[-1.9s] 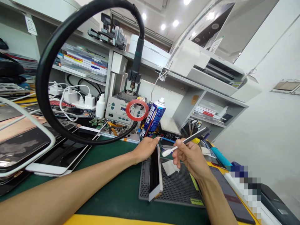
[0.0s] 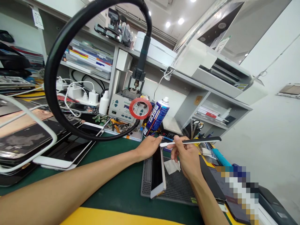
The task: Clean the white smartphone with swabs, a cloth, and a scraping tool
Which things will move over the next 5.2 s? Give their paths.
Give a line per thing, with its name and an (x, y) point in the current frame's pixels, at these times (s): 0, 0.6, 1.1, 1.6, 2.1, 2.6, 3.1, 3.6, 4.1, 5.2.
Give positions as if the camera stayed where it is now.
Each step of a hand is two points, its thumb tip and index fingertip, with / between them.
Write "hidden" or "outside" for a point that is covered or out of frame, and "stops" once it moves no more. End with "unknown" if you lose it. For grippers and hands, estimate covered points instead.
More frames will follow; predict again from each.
white-tipped cleaning swab with black handle: (189, 142) (186, 144) (190, 142) (189, 142) (184, 145) (189, 143) (186, 145) (184, 143) (185, 142) (180, 144)
right hand: (175, 137)/(175, 144) (175, 141)/(177, 151) (175, 138)/(176, 144) (176, 138)/(176, 146) (174, 141)/(177, 151) (175, 138)/(172, 142) (176, 140)/(172, 148) (175, 139)/(170, 144) (175, 138)/(171, 142) (173, 139)/(168, 145)

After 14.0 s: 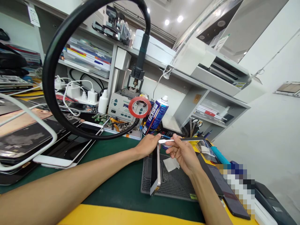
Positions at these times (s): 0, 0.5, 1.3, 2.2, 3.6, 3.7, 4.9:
white-tipped cleaning swab with black handle: (181, 140) (180, 140) (178, 142) (181, 140) (180, 141) (181, 141) (180, 147)

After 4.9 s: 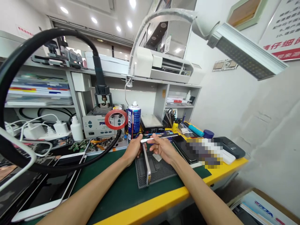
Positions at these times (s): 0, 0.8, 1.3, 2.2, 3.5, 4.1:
left hand: (142, 132)/(145, 147) (148, 135)/(147, 148) stops
right hand: (154, 134)/(150, 137) (157, 132)/(152, 140) (155, 138)/(156, 149) (157, 143)/(161, 151) (154, 147)/(161, 154) (158, 137)/(158, 137)

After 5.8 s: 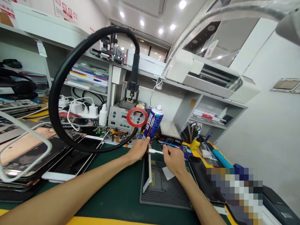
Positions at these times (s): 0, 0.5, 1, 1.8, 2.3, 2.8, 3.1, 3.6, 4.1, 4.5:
white-tipped cleaning swab with black handle: (164, 154) (163, 172) (164, 158) (164, 154) (164, 148) (164, 152) (166, 148) (168, 148) (169, 148) (172, 147)
right hand: (165, 145)/(166, 156) (162, 159)/(171, 168) (164, 151)/(171, 160) (164, 146)/(170, 158) (165, 141)/(169, 153) (165, 144)/(170, 157) (167, 142)/(170, 154) (169, 142)/(174, 155) (170, 142)/(175, 155) (173, 140)/(174, 154)

